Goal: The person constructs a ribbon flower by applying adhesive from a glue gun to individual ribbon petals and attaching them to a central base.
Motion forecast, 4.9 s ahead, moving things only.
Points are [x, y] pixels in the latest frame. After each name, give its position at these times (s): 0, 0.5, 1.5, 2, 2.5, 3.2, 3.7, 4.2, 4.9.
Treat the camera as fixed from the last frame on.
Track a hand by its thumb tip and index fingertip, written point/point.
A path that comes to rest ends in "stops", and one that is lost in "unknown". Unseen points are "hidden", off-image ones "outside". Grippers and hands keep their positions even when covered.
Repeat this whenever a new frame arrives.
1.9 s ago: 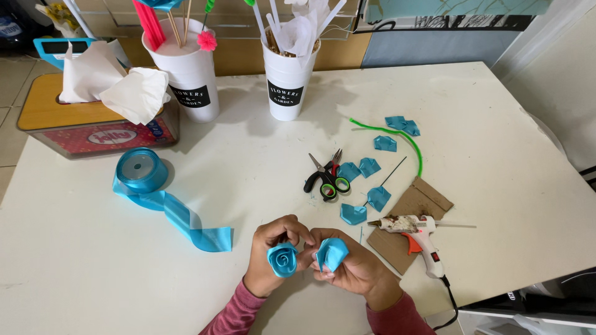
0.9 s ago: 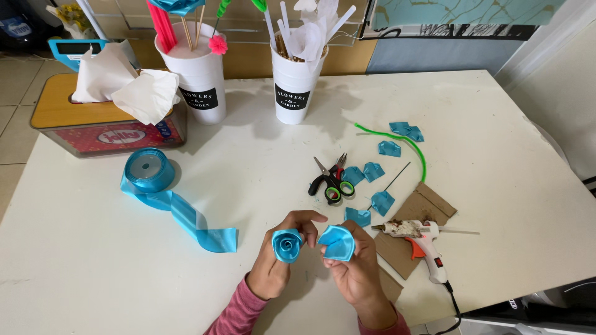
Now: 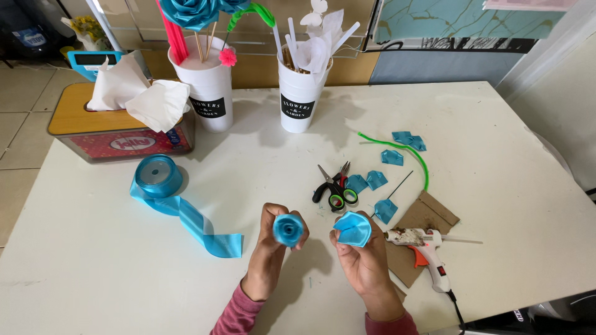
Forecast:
blue ribbon rose on stem: [288, 230] [276, 203] [279, 219] [291, 235] [304, 248] [303, 251] [299, 244] [296, 224] [302, 227]
blue ribbon petal: [353, 229] [352, 227] [325, 236] [343, 243] [349, 239] [369, 246] [335, 250] [343, 230] [319, 243]
left hand: [288, 234]/[285, 228] [276, 221]/[289, 219] [292, 228]/[300, 216] [284, 241]/[294, 237] [288, 242]/[297, 253] [291, 248]/[295, 259] [293, 243]/[292, 247] [291, 233]/[292, 235] [295, 233]/[297, 207]
right hand: [341, 240]/[350, 231] [347, 237]/[350, 233] [319, 243]/[328, 239] [327, 247]/[330, 247] [340, 234]/[340, 233] [355, 242]/[357, 234] [320, 256]/[325, 244] [332, 240]/[331, 231] [312, 244]/[315, 245]

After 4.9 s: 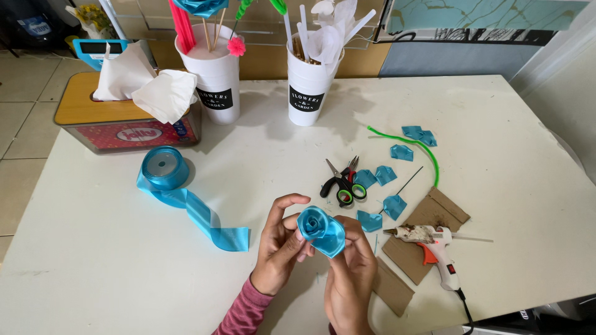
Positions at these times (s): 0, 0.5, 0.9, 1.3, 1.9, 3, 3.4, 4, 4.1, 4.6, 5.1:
blue ribbon rose on stem: [313, 223] [320, 233] [324, 237] [330, 243] [335, 253] [334, 252] [335, 252] [336, 251] [336, 250] [337, 254] [337, 260]
blue ribbon petal: [331, 241] [329, 247] [335, 250] [342, 251] [350, 259] hidden hidden hidden hidden hidden hidden
left hand: [306, 230]/[307, 203] [309, 237]/[313, 212] [312, 238]/[315, 215] [314, 243]/[320, 217] [316, 252]/[320, 227] [316, 251]/[321, 225] [317, 252]/[322, 223] [316, 249]/[322, 226] [318, 250]/[322, 226] [318, 254]/[323, 229] [316, 256]/[321, 233]
right hand: [324, 241]/[326, 243] [316, 244]/[319, 235] [316, 244]/[316, 226] [312, 252]/[312, 238] [317, 260]/[317, 248] [310, 265]/[316, 234] [315, 262]/[315, 245] [318, 262]/[316, 245] [317, 259]/[317, 245] [321, 263]/[317, 250] [318, 265]/[318, 253]

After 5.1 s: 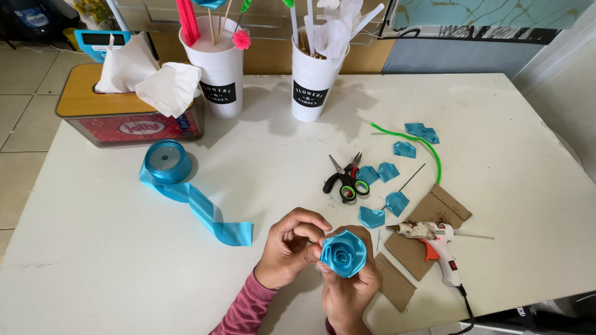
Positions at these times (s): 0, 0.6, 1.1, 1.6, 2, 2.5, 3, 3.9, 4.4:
blue ribbon rose on stem: [343, 255] [344, 254] [343, 252] [332, 253] [336, 254] [339, 249] [345, 253] [341, 293] [338, 285]
left hand: [322, 251]/[326, 228] [323, 249]/[326, 228] [321, 247]/[326, 225] [314, 251]/[323, 227] [316, 251]/[328, 221] [322, 246]/[327, 218] [327, 250]/[332, 226] [322, 280]/[345, 229] [320, 274]/[341, 226]
right hand: [324, 260]/[324, 247] [323, 255]/[325, 241] [321, 253]/[328, 239] [315, 265]/[320, 240] [318, 248]/[326, 243] [324, 257]/[331, 245] [327, 255]/[331, 244] [311, 290]/[318, 276] [309, 284]/[314, 268]

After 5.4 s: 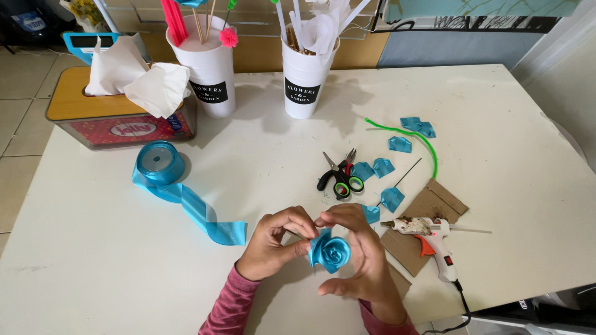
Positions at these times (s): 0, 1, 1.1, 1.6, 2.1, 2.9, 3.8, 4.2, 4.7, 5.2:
blue ribbon rose on stem: [330, 251] [324, 262] [323, 258] [318, 263] [315, 263] [303, 259] [304, 257] [304, 252] [297, 244] [305, 242]
blue ribbon petal: [371, 213] [371, 213] [371, 213] [371, 213] [371, 213] [371, 213] [371, 213] [363, 212] [388, 192] [341, 212]
left hand: [313, 244]/[315, 234] [310, 250]/[312, 246] [309, 246]/[311, 243] [306, 249]/[308, 245] [306, 249]/[308, 244] [311, 250]/[308, 246] [311, 244]/[305, 241] [310, 242]/[305, 238] [310, 240]/[303, 234] [315, 238]/[312, 235]
right hand: [322, 293]/[325, 216] [301, 275]/[319, 240] [300, 272]/[317, 236] [304, 260]/[315, 241] [299, 256]/[313, 242] [414, 212]/[402, 211] [392, 253]/[380, 270] [376, 208]/[351, 198] [391, 188]/[398, 188] [409, 168]/[410, 159]

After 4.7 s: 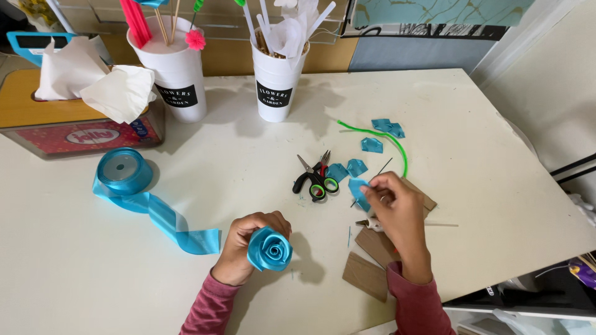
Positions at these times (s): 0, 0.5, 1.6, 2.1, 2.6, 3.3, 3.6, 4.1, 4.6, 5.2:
blue ribbon rose on stem: [270, 250] [278, 248] [280, 245] [282, 224] [267, 224] [266, 234] [259, 233] [278, 238] [263, 229] [277, 233]
blue ribbon petal: [359, 194] [317, 215] stops
blue ribbon petal: [357, 167] [357, 167] [351, 161] [346, 165] [313, 230] [313, 249] [312, 239] [305, 233] [304, 236] [296, 235]
left hand: [283, 246]/[277, 240] [289, 243]/[285, 240] [288, 245]/[279, 239] [279, 237]/[281, 227] [304, 259]/[294, 248] [260, 242]/[287, 242] [256, 247]/[278, 233] [278, 232]/[290, 229] [275, 233]/[297, 216] [273, 232]/[278, 238]
right hand: [363, 189]/[369, 189] [380, 170]/[381, 161] [352, 165]/[358, 157] [351, 174]/[352, 163] [310, 240]/[309, 231] [299, 251]/[301, 250] [302, 245]/[304, 235] [292, 236]/[293, 232] [298, 240]/[302, 237] [279, 235]/[280, 237]

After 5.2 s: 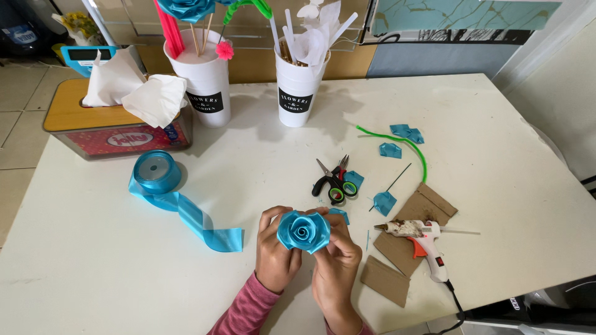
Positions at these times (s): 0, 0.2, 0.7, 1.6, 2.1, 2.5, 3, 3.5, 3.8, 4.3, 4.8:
blue ribbon rose on stem: [302, 231] [303, 228] [313, 232] [317, 236] [319, 236] [319, 238] [320, 244] stops
blue ribbon petal: [320, 233] [320, 228] [332, 233] [332, 243] hidden hidden hidden hidden hidden hidden hidden
left hand: [297, 230]/[302, 237] [291, 225]/[299, 233] [301, 228]/[306, 235] [307, 224]/[316, 207] [307, 224]/[318, 206] [306, 224]/[319, 212] [310, 223]/[323, 207] [314, 225]/[326, 207] stops
right hand: [304, 233]/[305, 235] [302, 231]/[303, 230] [306, 242]/[312, 229] [301, 236]/[314, 222] [303, 240]/[311, 231] [300, 238]/[315, 234] [308, 237]/[318, 239] [317, 247]/[320, 239] [315, 253]/[321, 240] [316, 251]/[322, 236] [312, 246]/[323, 237]

